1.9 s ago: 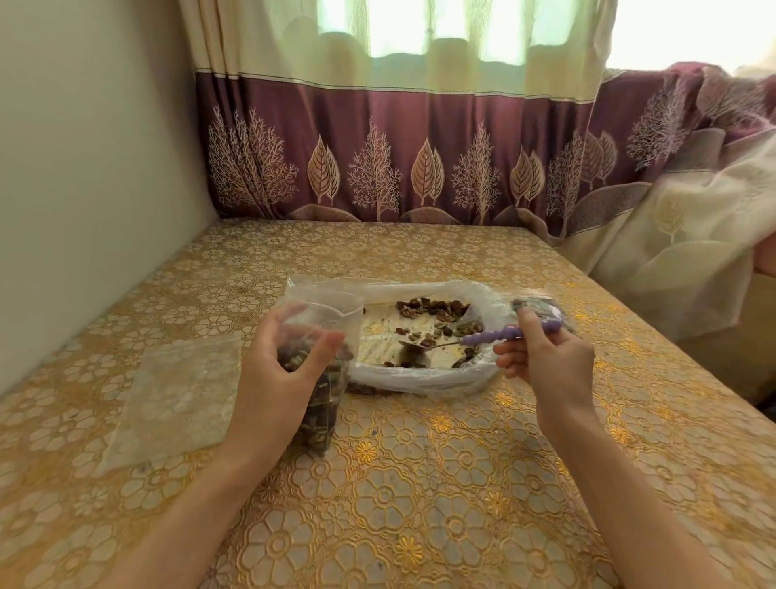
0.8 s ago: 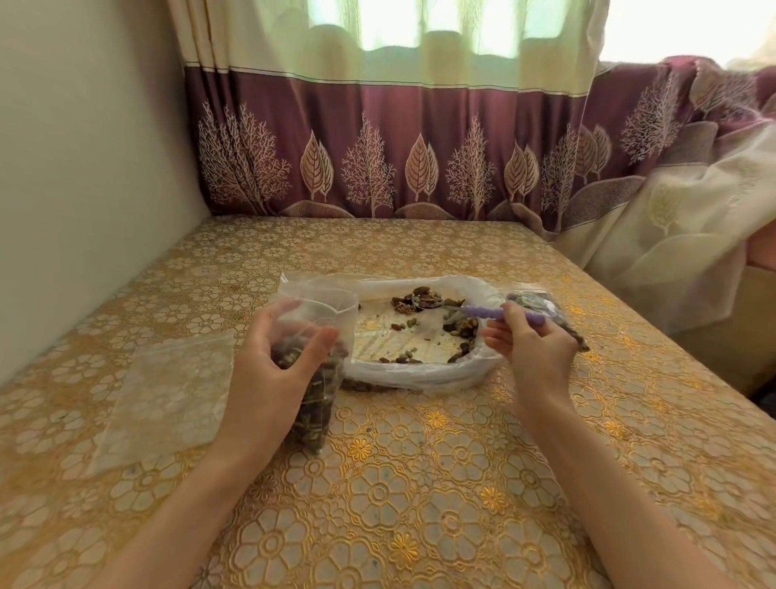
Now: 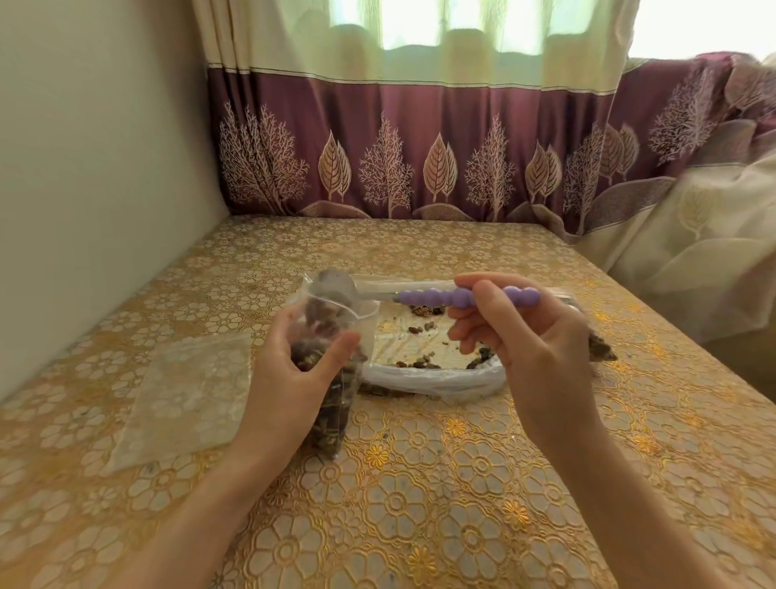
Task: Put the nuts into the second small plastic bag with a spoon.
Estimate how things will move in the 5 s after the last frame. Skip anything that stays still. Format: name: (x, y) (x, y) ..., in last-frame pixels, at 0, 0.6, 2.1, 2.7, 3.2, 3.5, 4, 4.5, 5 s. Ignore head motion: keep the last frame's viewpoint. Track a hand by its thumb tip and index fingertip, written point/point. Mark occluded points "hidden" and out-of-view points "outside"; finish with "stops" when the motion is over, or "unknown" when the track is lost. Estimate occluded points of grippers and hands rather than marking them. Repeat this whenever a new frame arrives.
metal spoon with purple handle: (424, 298) (462, 315) (459, 263) (447, 268) (481, 325) (510, 317) (505, 313) (504, 316) (457, 271)
right hand: (472, 285)/(456, 282) (499, 288)/(477, 313) (519, 244)/(495, 266) (503, 249)/(484, 259) (523, 301)/(503, 322) (546, 293)/(528, 314) (523, 293)/(511, 304) (540, 295)/(513, 310) (511, 250)/(490, 266)

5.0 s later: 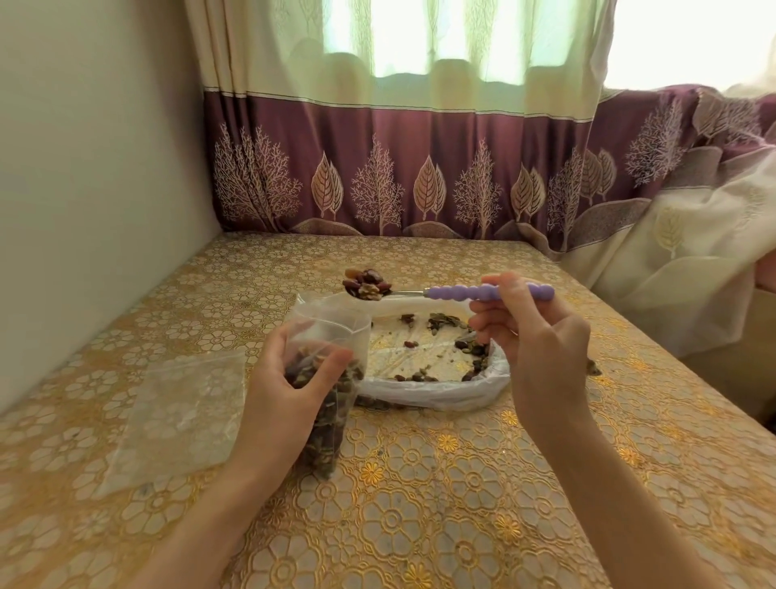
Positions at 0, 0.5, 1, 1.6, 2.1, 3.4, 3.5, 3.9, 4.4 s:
metal spoon with purple handle: (449, 293) (417, 306) (497, 326) (472, 356) (491, 349) (465, 287) (484, 297) (503, 337) (450, 356)
small clear zip bag of mixed nuts: (326, 389) (325, 389) (325, 389) (325, 393) (330, 405) (323, 387) (313, 381) (307, 375) (314, 374)
left hand: (353, 357)/(325, 318) (351, 357)/(330, 323) (351, 361)/(325, 321) (345, 352)/(328, 324) (360, 366)/(343, 332) (347, 356)/(319, 316) (338, 348)/(310, 318) (341, 356)/(310, 310) (319, 390)/(318, 317)
right hand: (499, 273)/(480, 287) (476, 291)/(458, 287) (538, 300)/(521, 313) (513, 314)/(496, 339) (539, 312)/(522, 336) (536, 276)/(503, 290) (547, 279)/(520, 294) (538, 301)/(508, 324) (490, 322)/(468, 352)

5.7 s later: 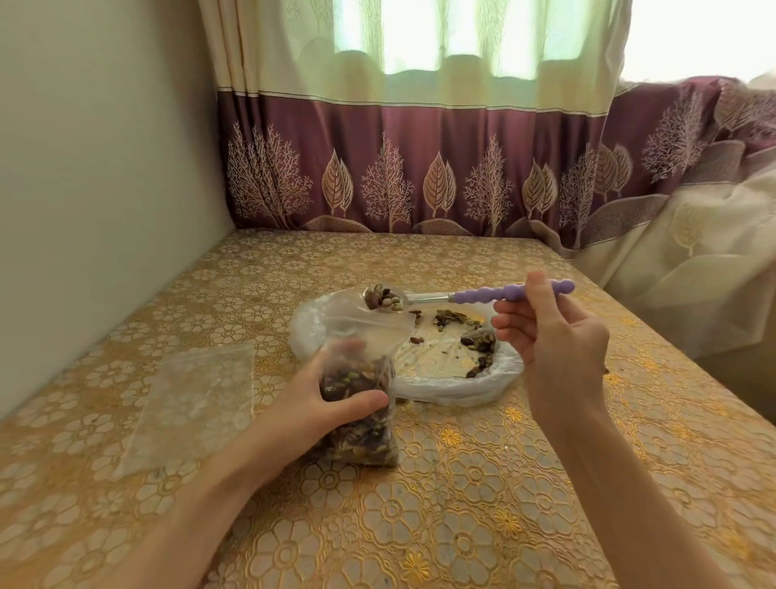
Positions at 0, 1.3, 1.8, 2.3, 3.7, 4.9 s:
metal spoon with purple handle: (469, 296) (441, 344) (404, 353) (427, 338) (426, 320) (423, 269)
small clear zip bag of mixed nuts: (359, 390) (295, 363) (299, 362) (315, 368) (281, 357) (313, 366)
left hand: (386, 404)/(377, 338) (322, 359)/(297, 309) (328, 362)/(304, 311) (342, 373)/(327, 324) (307, 344)/(286, 308) (339, 372)/(325, 321)
right hand: (533, 268)/(505, 292) (471, 309)/(451, 336) (436, 332)/(416, 354) (462, 326)/(446, 344) (459, 286)/(441, 311) (477, 249)/(451, 269)

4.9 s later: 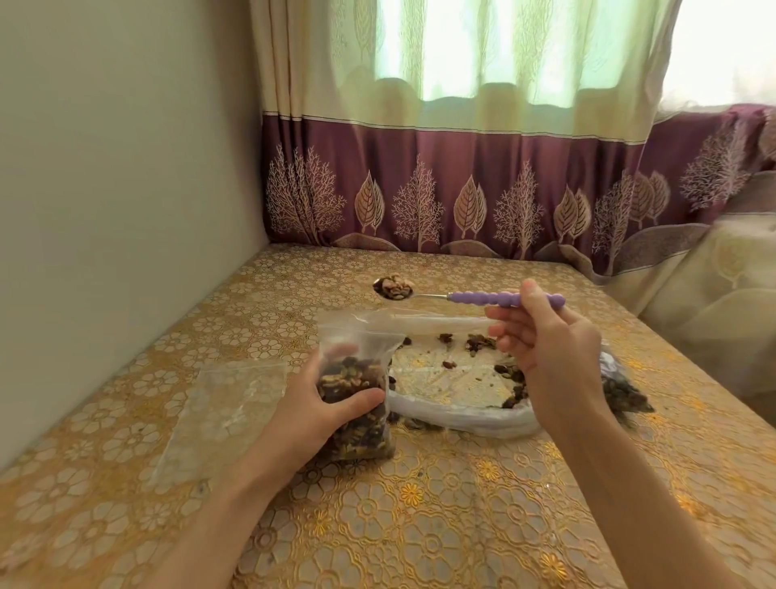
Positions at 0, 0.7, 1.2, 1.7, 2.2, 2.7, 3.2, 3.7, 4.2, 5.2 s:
metal spoon with purple handle: (468, 298) (459, 299) (483, 360) (441, 371) (479, 354) (492, 298) (470, 310) (532, 366) (581, 403) (573, 394)
small clear zip bag of mixed nuts: (354, 389) (352, 390) (333, 383) (325, 380) (335, 381) (373, 401) stops
left hand: (382, 398)/(366, 344) (375, 391)/(360, 346) (360, 374)/(337, 342) (355, 371)/(329, 339) (364, 376)/(338, 334) (406, 403)/(384, 354) (404, 402)/(377, 353) (401, 401)/(379, 355) (399, 399)/(382, 357) (405, 403)/(386, 360)
right hand: (524, 280)/(498, 300) (516, 286)/(491, 295) (513, 316)/(497, 350) (469, 342)/(447, 376) (521, 330)/(501, 347) (550, 269)/(516, 293) (521, 289)/(500, 300) (581, 332)/(552, 364) (629, 365)/(587, 407) (596, 387)/(569, 389)

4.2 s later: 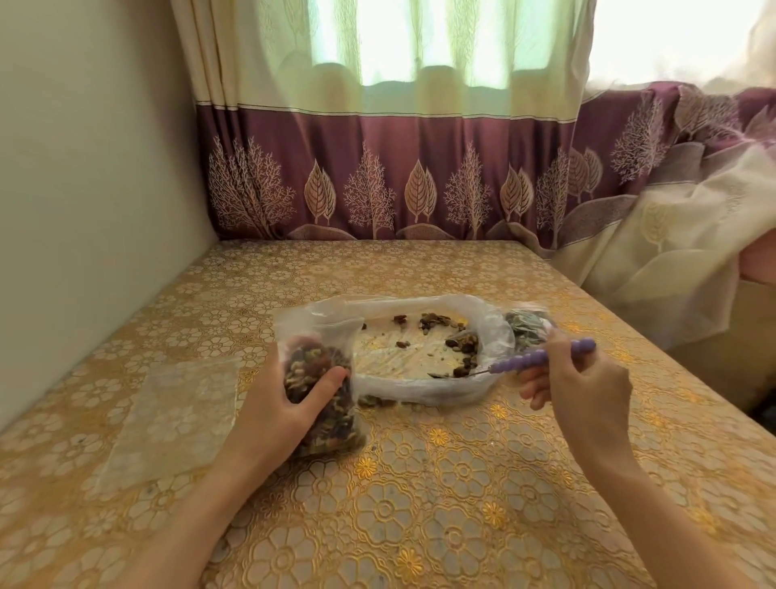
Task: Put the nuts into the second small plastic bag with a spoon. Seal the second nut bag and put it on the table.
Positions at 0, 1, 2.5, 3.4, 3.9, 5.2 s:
metal spoon with purple handle: (510, 363) (508, 357) (460, 311) (511, 384) stops
small clear zip bag of mixed nuts: (318, 383) (320, 385) (316, 384) (360, 399) (370, 418) (371, 401)
left hand: (344, 379)/(328, 341) (350, 381)/(333, 344) (342, 385)/(338, 342) (382, 387)/(378, 357) (384, 379)/(397, 348) (325, 340)/(331, 348)
right hand: (554, 325)/(520, 367) (532, 349)/(509, 354) (501, 303)/(482, 311) (388, 375)/(377, 357) (396, 345)/(378, 350) (412, 331)/(404, 341)

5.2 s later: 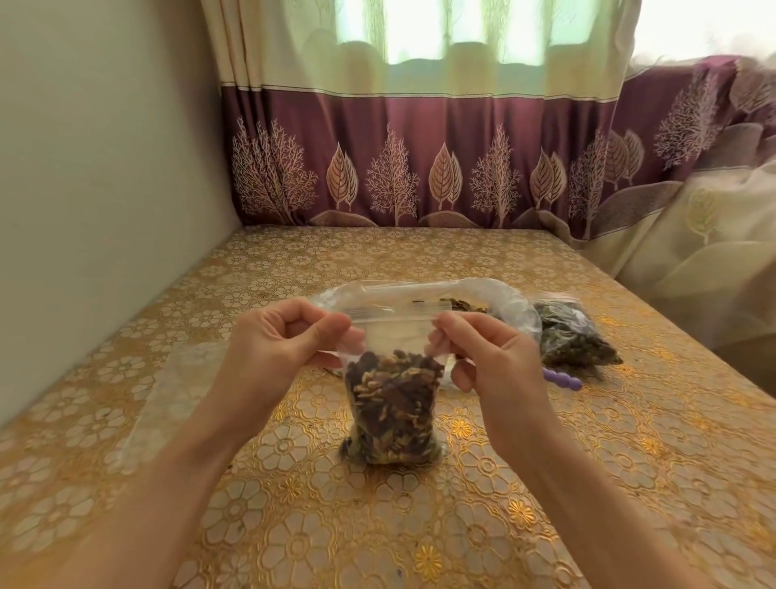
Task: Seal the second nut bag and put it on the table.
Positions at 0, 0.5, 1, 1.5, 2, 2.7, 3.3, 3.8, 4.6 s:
small clear zip bag of mixed nuts: (392, 389) (391, 392) (393, 394) (395, 397) (396, 401) (396, 406) (396, 402) (395, 401) (423, 348)
left hand: (345, 323)/(352, 331) (351, 327)/(360, 331) (366, 340)/(366, 338) (375, 342)/(376, 345) (384, 338)/(397, 340) (404, 354)/(406, 349) (375, 349)/(380, 348) (358, 357)/(344, 338) (396, 365)/(410, 335)
right hand: (437, 317)/(429, 326) (423, 323)/(420, 327) (413, 332)/(415, 335) (414, 332)/(413, 336) (410, 341)/(410, 338) (399, 345)/(398, 346) (422, 343)/(426, 341) (446, 341)/(429, 336) (390, 381)/(432, 303)

